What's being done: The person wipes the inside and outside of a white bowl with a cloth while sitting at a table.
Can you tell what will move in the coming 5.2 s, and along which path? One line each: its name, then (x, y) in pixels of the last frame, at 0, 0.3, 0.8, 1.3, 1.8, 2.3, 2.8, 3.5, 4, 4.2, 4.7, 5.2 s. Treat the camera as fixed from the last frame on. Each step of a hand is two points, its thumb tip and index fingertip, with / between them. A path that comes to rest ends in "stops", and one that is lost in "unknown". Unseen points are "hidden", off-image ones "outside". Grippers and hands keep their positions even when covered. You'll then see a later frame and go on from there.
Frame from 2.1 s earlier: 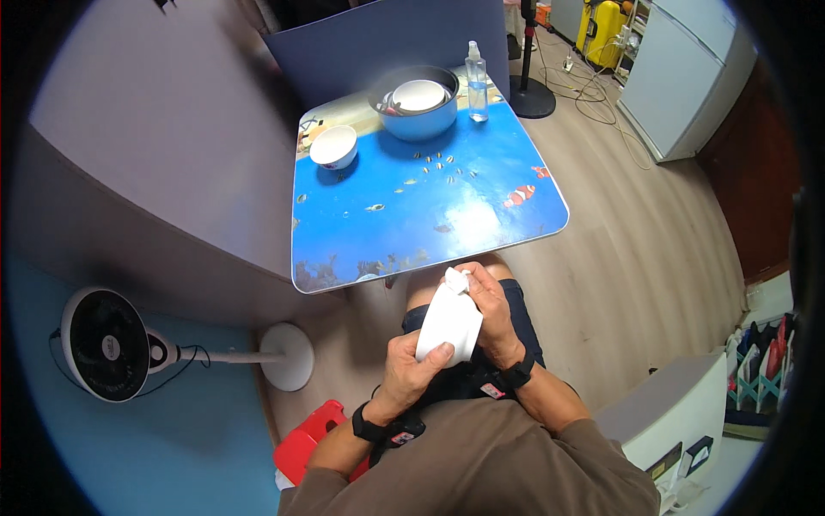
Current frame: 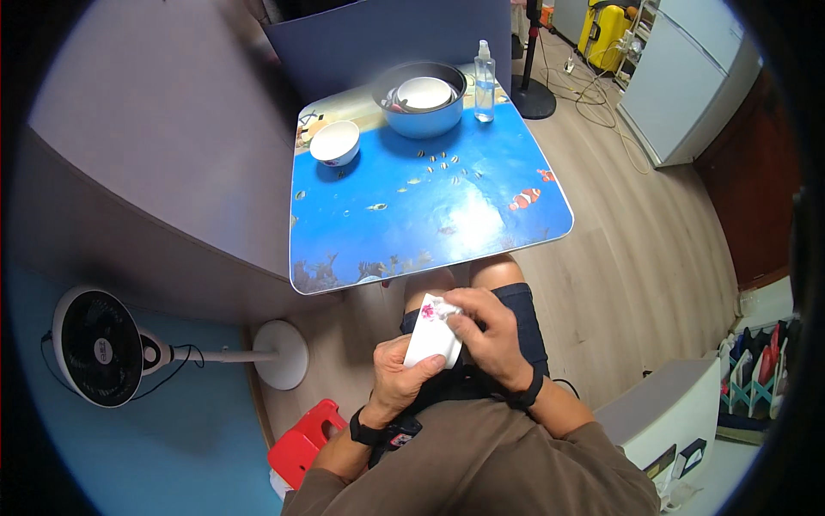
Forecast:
white bowl with pink flowers: (433, 332) (433, 332) (435, 334) (408, 329) (427, 336) (446, 332) (452, 347) (440, 337) (430, 324) (429, 327) (411, 315) (434, 311)
small white cloth: (446, 310) (445, 305) (461, 334) (429, 309) (434, 320) (439, 290) (447, 300) (436, 298) (448, 307) (449, 321) (437, 326) (433, 316)
left hand: (443, 356)/(441, 340) (441, 356)/(440, 346) (440, 356)/(443, 342) (418, 347)/(419, 340) (440, 361)/(435, 348) (451, 368)/(448, 354) (453, 337)/(458, 340) (448, 358)/(442, 349) (436, 345)/(435, 339) (437, 345)/(435, 338) (418, 328)/(421, 319) (442, 337)/(441, 327)
right hand: (450, 314)/(446, 294) (452, 307)/(446, 292) (460, 340)/(462, 328) (432, 304)/(424, 298) (440, 312)/(432, 303) (449, 276)/(433, 278) (453, 293)/(441, 290) (437, 295)/(420, 292) (451, 299)/(436, 293) (454, 308)/(443, 305) (438, 310)/(431, 311) (448, 271)/(436, 268)

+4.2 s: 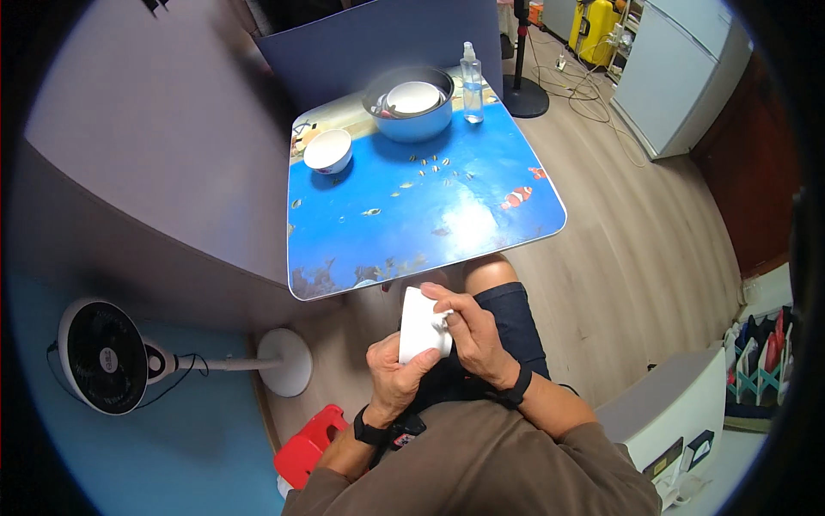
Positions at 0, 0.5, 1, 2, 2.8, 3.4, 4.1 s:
white bowl with pink flowers: (424, 326) (406, 315) (430, 311) (429, 334) (416, 331) (434, 329) (423, 348)
small white cloth: (443, 320) (431, 325) (428, 316) (421, 299) (412, 316) (442, 285) (417, 311)
left hand: (432, 344)/(431, 337) (413, 328)/(416, 319) (437, 336)/(437, 327) (441, 355)/(436, 346) (432, 348)/(428, 339) (437, 354)/(440, 342) (431, 361)/(434, 354)
right hand: (448, 307)/(437, 304) (433, 309)/(425, 310) (443, 271)/(431, 269) (423, 297)/(409, 292) (420, 307)/(403, 302) (446, 279)/(431, 281) (422, 302)/(402, 303)

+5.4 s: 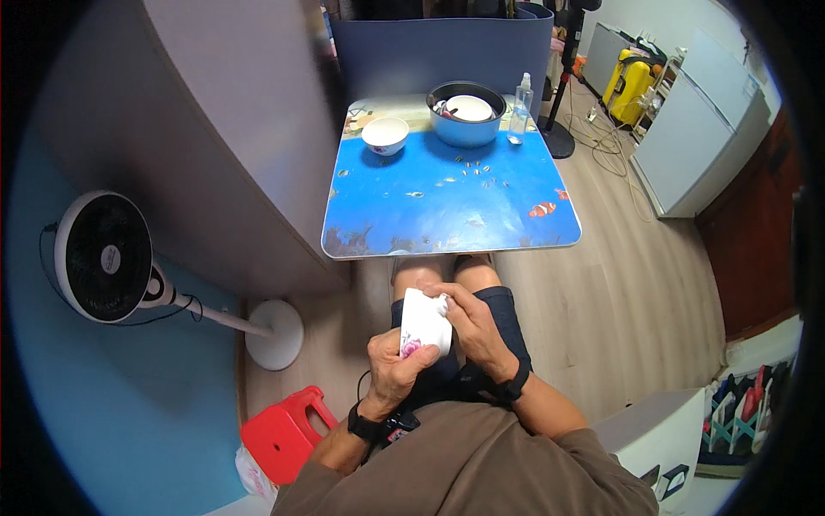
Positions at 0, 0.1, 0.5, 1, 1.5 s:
white bowl with pink flowers: (424, 325) (432, 324) (436, 306) (450, 322) (435, 309)
small white cloth: (442, 306) (442, 297) (462, 285) (463, 284) (445, 293)
left hand: (433, 343)/(435, 341) (437, 341)/(437, 339) (436, 328)/(435, 312) (455, 314)/(454, 305) (448, 322)/(444, 316)
right hand: (444, 297)/(427, 288) (438, 291)/(422, 288) (468, 267)/(451, 262) (468, 277)/(451, 277) (445, 292)/(432, 275)

